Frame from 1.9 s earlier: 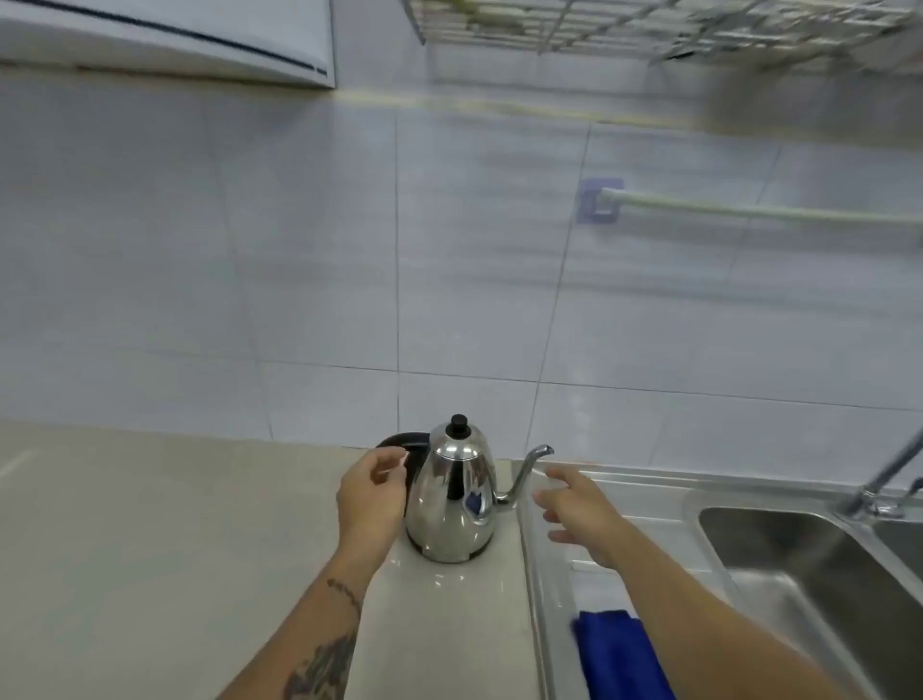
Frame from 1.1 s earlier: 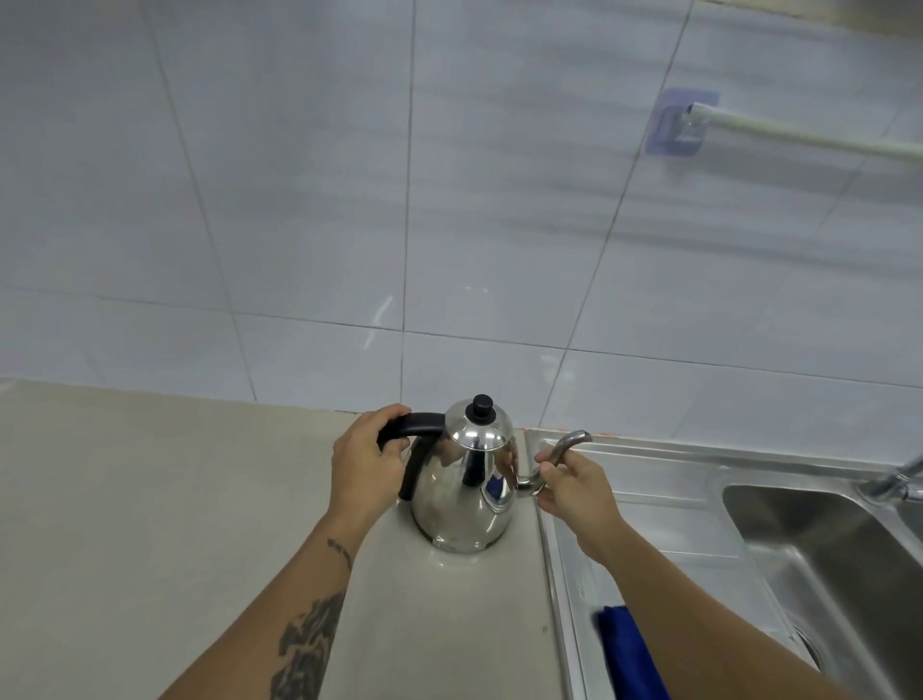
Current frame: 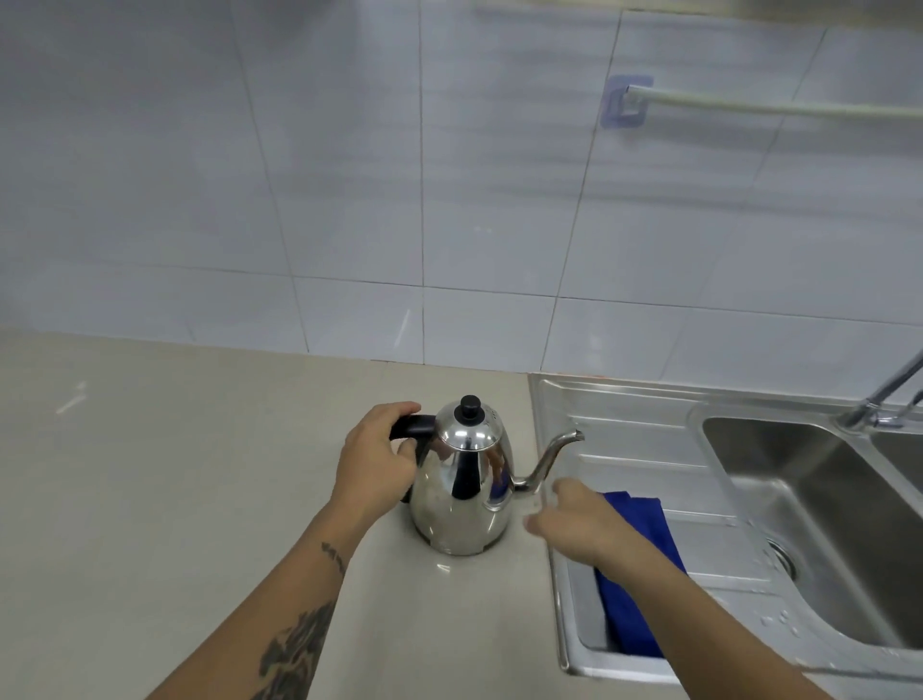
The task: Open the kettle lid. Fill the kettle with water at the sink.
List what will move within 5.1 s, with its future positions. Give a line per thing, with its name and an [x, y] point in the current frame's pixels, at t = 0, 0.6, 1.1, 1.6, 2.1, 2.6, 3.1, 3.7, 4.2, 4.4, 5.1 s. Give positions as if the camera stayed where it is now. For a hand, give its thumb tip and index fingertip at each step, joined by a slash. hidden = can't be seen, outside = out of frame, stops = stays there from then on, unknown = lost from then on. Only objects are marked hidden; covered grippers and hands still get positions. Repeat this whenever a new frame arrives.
steel gooseneck kettle: [463, 491] [455, 493] [461, 492] [455, 485] [461, 482] [465, 480] [581, 491] outside outside outside outside
steel kettle lid with black knob: [469, 420] [459, 420] [462, 416] [475, 490] [473, 595] [482, 593] [482, 593] [482, 593] hidden hidden hidden
chrome faucet lever: [911, 404] [911, 404] [911, 404] [911, 404] [911, 404] [911, 404] [911, 404] [911, 404] [911, 404] [911, 404] outside
left hand: [407, 442]/[418, 408] [414, 441]/[433, 414] [412, 439]/[430, 416] [415, 439]/[432, 413] [413, 440]/[429, 412] [405, 443]/[410, 413] [507, 427]/[531, 403] outside outside [896, 453]/outside [892, 447]/[920, 431]
right hand: [532, 515]/[541, 491] [450, 399]/[471, 396] [472, 386]/[484, 397] [472, 478]/[483, 480] [469, 589]/[474, 568] [544, 464]/[542, 442] [678, 451]/[659, 442] outside outside outside outside

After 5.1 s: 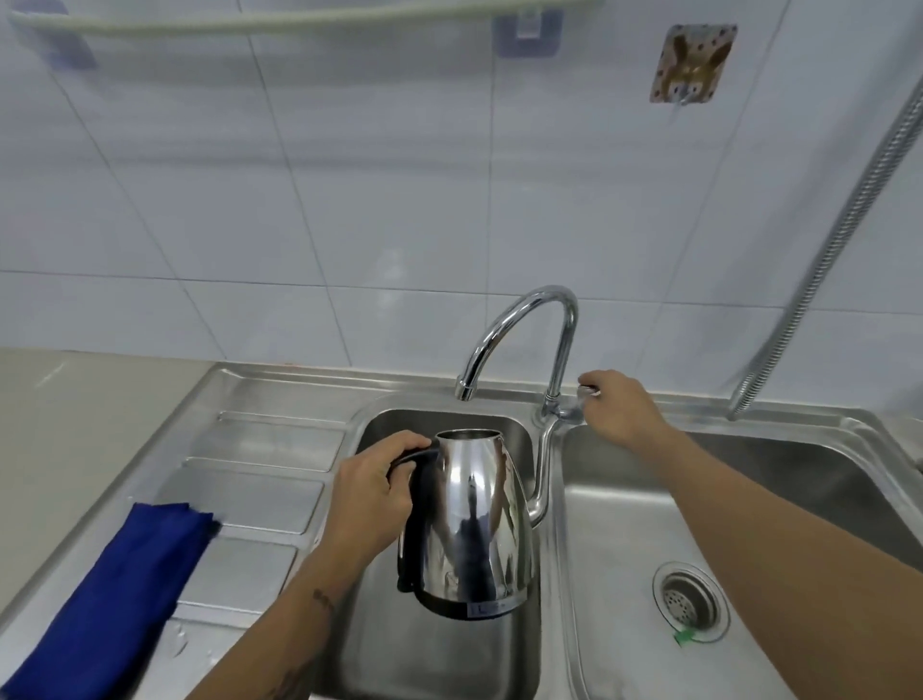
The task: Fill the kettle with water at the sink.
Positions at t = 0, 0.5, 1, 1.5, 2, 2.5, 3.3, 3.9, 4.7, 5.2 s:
steel gooseneck kettle: [470, 527] [441, 517] [413, 507] [440, 519] [437, 525] [453, 517] [451, 517] [456, 515] [452, 515] [444, 497]
chrome faucet lever: [584, 394] [571, 413] [571, 413] [571, 413] [571, 413] [571, 413] [571, 413] [571, 413] [577, 410] [580, 402]
left hand: [408, 463]/[434, 445] [384, 453]/[405, 437] [346, 450]/[365, 429] [368, 461]/[388, 445] [367, 463]/[380, 444] [373, 472]/[381, 435] [387, 468]/[384, 437] [393, 446]/[411, 423] [397, 446]/[416, 423] [388, 439]/[406, 415]
right hand: [588, 402]/[583, 390] [537, 485]/[542, 457] [499, 483]/[485, 475] [530, 493]/[517, 488] [531, 499]/[518, 495] [546, 498]/[534, 495] [542, 487]/[528, 484] [545, 491]/[533, 487] [574, 428]/[567, 407] [580, 394]/[571, 393]

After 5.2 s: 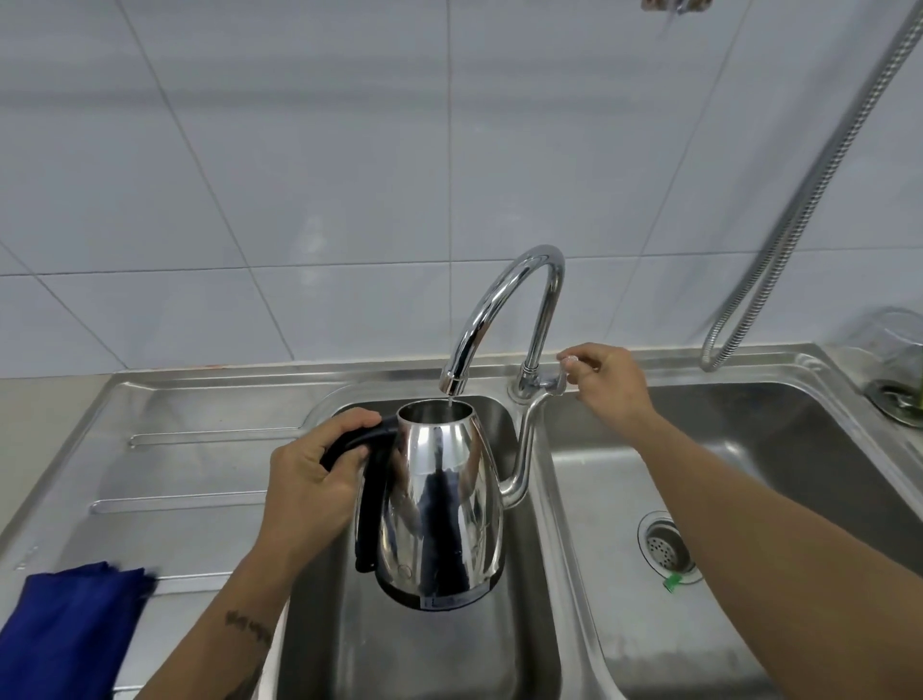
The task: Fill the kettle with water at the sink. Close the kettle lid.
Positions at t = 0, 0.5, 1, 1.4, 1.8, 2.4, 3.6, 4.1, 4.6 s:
steel gooseneck kettle: [438, 508] [421, 532] [389, 678] outside outside outside outside outside outside
left hand: [360, 449]/[380, 419] [337, 468]/[356, 439] [264, 604]/[279, 581] outside outside outside outside outside outside
right hand: [565, 364]/[555, 364] [583, 430]/[577, 409] [533, 573]/[510, 569] outside outside outside outside outside outside

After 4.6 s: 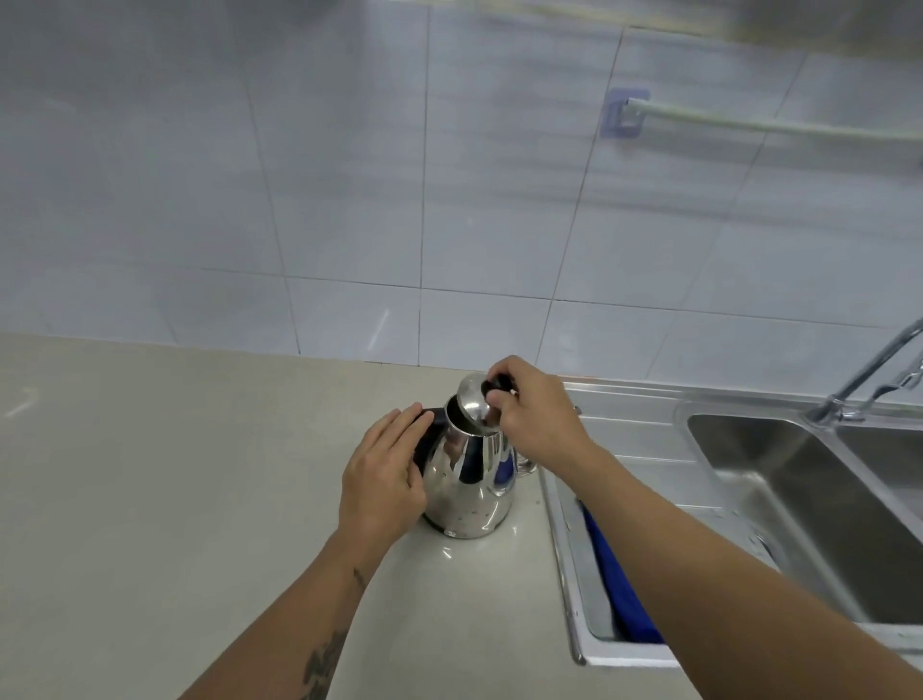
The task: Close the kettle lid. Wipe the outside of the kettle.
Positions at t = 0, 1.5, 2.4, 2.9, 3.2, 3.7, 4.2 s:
steel gooseneck kettle: [469, 476] [472, 467] [502, 479] [490, 476] stops
steel kettle lid with black knob: [483, 397] [481, 411] [481, 411] [487, 417] stops
blue cloth: [620, 589] [620, 589] [611, 544] [512, 492] [524, 493] [515, 500] [495, 527]
left hand: [402, 466]/[425, 416] [419, 446]/[431, 416] [469, 457]/[487, 411] [469, 443]/[500, 413] stops
right hand: [493, 392]/[486, 385] [533, 462]/[498, 436] [607, 532]/[605, 481] [502, 501]/[543, 432] [518, 486]/[531, 414] [509, 497]/[538, 425] [491, 534]/[547, 461]

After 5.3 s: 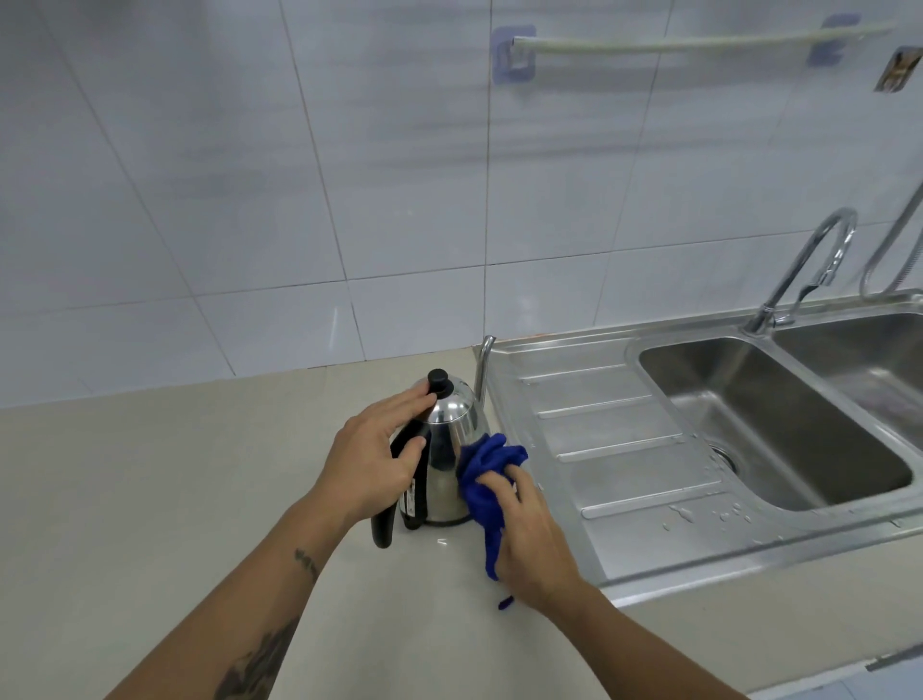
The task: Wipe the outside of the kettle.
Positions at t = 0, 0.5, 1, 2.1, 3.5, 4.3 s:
steel gooseneck kettle: [443, 459] [442, 460] [445, 457] [441, 446] [477, 439] [461, 434]
steel kettle lid with black knob: [443, 395] [439, 396] [436, 397] [437, 387] [431, 395] [410, 401]
blue cloth: [489, 488] [494, 466] [487, 477] [513, 467] [542, 435] [520, 433]
left hand: [418, 438]/[435, 392] [395, 435]/[430, 392] [422, 448]/[432, 393] [428, 415]/[432, 380] [455, 393]/[447, 349] [435, 408]/[451, 374]
right hand: [495, 540]/[477, 470] [492, 482]/[489, 403] [491, 483]/[477, 435] [534, 459]/[511, 426] [522, 452]/[496, 405] [502, 448]/[479, 395]

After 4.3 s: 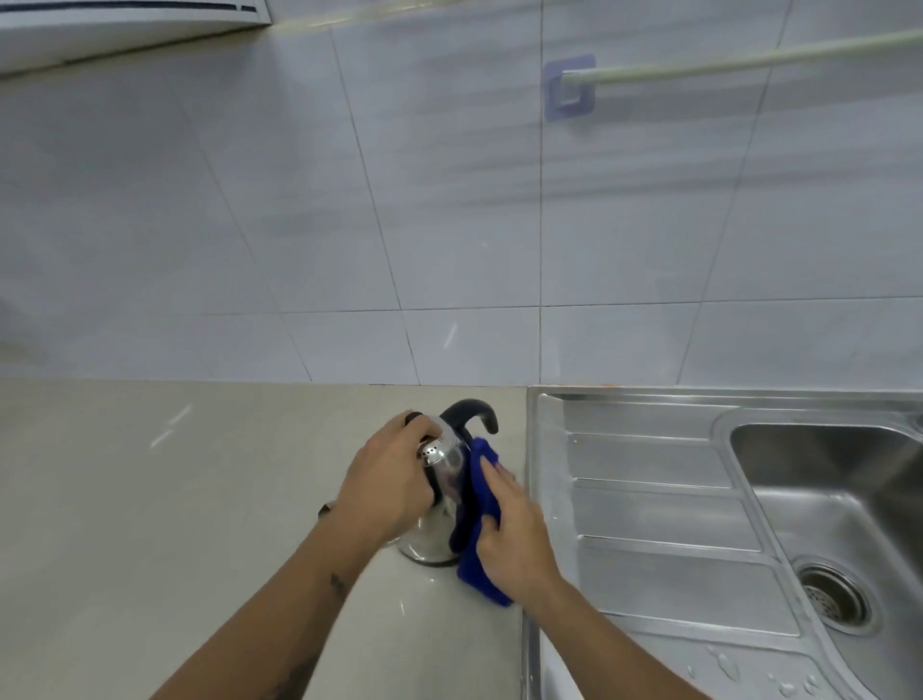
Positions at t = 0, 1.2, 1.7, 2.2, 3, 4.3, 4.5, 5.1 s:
steel gooseneck kettle: [437, 498] [438, 483] [437, 482] [435, 483] [440, 507] [407, 515] stops
steel kettle lid with black knob: [430, 440] [420, 426] [421, 425] [423, 427] [438, 446] [407, 449] stops
blue cloth: [479, 520] [494, 552] [490, 510] [469, 514] [470, 522] [456, 542] [451, 561] [469, 566]
left hand: [416, 464]/[441, 432] [416, 460]/[434, 413] [415, 460]/[435, 414] [425, 459]/[437, 414] [433, 460]/[447, 425] [398, 479]/[422, 443] [400, 482]/[420, 444] [413, 477]/[421, 440]
right hand: [491, 518]/[480, 455] [496, 525]/[488, 467] [493, 490]/[480, 432] [468, 532]/[481, 444] [479, 566]/[483, 474] [460, 547]/[470, 456] [456, 565]/[474, 478] [474, 531]/[474, 482]

